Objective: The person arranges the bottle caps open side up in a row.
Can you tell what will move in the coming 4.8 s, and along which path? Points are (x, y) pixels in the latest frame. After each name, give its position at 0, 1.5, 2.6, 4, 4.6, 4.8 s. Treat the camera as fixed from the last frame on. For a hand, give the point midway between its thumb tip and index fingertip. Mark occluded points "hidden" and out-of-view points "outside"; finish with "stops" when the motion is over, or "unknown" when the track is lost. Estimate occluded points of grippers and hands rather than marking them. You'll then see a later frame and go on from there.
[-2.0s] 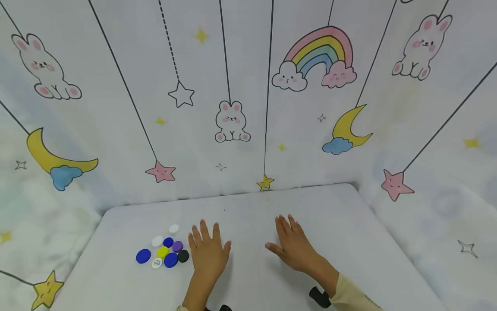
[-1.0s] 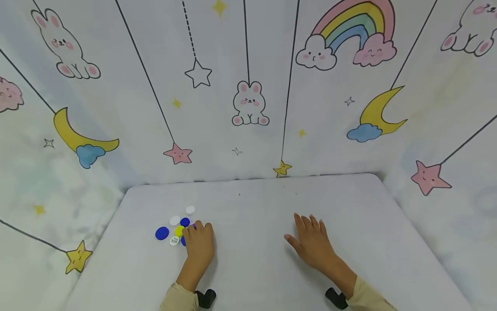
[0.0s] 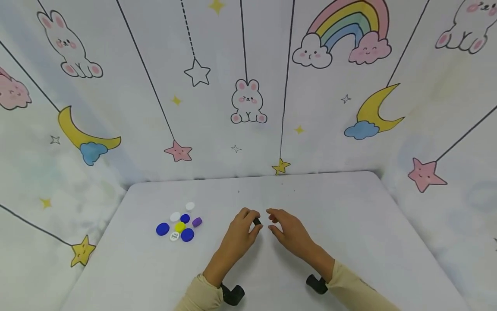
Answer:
black bottle cap: (257, 222) (252, 214) (247, 209) (243, 203) stops
left hand: (262, 224) (253, 221) (248, 212) (245, 203) (212, 220) (210, 222)
right hand: (269, 221) (256, 217) (252, 212) (253, 212) (258, 226) (257, 226)

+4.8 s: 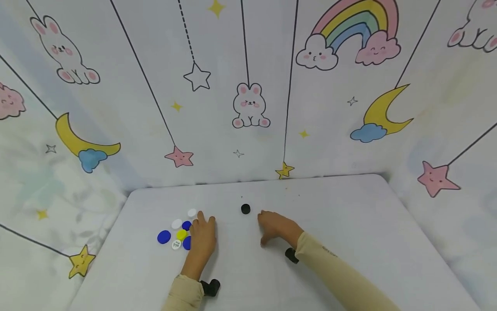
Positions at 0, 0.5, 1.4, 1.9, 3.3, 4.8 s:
purple bottle cap: hidden hidden (215, 213) (234, 218) (256, 212) (264, 214)
left hand: (212, 229) (207, 234) (224, 217) (237, 218) (260, 211) (267, 218)
right hand: (261, 233) (265, 225) (263, 221) (266, 221) (262, 208) (263, 216)

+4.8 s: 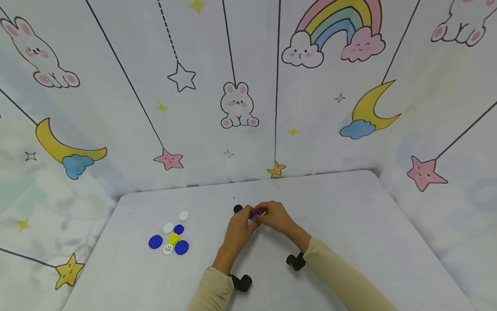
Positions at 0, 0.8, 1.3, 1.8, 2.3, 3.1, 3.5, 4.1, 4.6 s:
purple bottle cap: (256, 214) (255, 210) (258, 205) (256, 205) (253, 205) (248, 204) stops
left hand: (259, 219) (258, 212) (259, 206) (256, 206) (253, 206) (249, 205) (244, 208) (237, 210) (196, 228)
right hand: (254, 216) (258, 212) (260, 208) (257, 207) (255, 207) (251, 207) (251, 209) (255, 209) (250, 208)

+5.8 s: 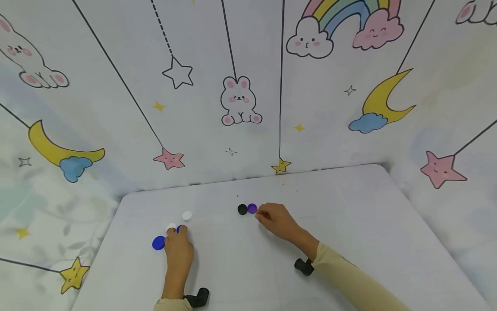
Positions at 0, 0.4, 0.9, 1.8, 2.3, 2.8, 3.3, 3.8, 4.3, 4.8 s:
yellow bottle cap: hidden hidden (190, 228) (233, 225) (242, 222) (248, 223) (251, 222) (254, 220) (256, 221) (260, 221)
left hand: (185, 236) (183, 233) (194, 227) (238, 226) (247, 222) (252, 224) (254, 223) (254, 223) (256, 223) (261, 223)
right hand: (258, 219) (257, 221) (261, 223) (260, 224) (259, 228) (253, 231) (255, 227) (258, 224) stops

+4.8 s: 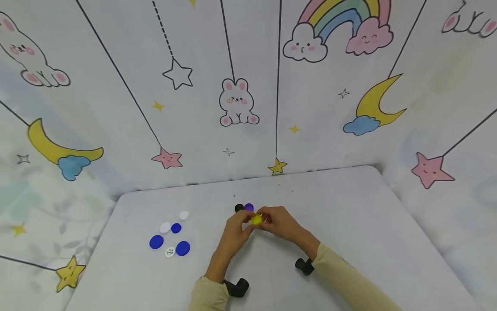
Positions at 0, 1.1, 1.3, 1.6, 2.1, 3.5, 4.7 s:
yellow bottle cap: (257, 219) (264, 211) (263, 210) (262, 208) (259, 206) stops
large blue bottle cap: (182, 248) (182, 248) (182, 248) (182, 248) (182, 248) hidden (195, 240)
left hand: (257, 222) (263, 213) (262, 212) (261, 210) (259, 209) (192, 243) (194, 241)
right hand: (257, 223) (264, 213) (263, 212) (263, 210) (260, 209) (272, 215) (275, 220)

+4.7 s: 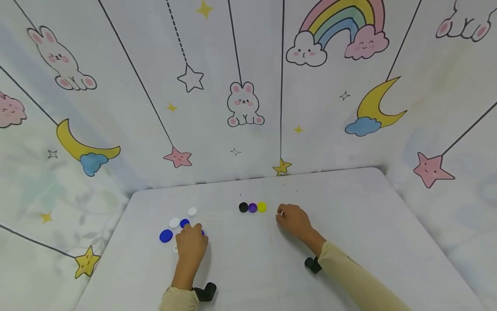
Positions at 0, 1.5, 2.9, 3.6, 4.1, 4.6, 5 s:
large blue bottle cap: (203, 233) (234, 218) (255, 220) (260, 219) (254, 219) (247, 219) (245, 219)
left hand: (202, 234) (236, 217) (256, 226) (261, 221) (256, 221) (248, 222) (246, 222)
right hand: (279, 217) (266, 220) (258, 221) (262, 221) (256, 220) (249, 220) (247, 221)

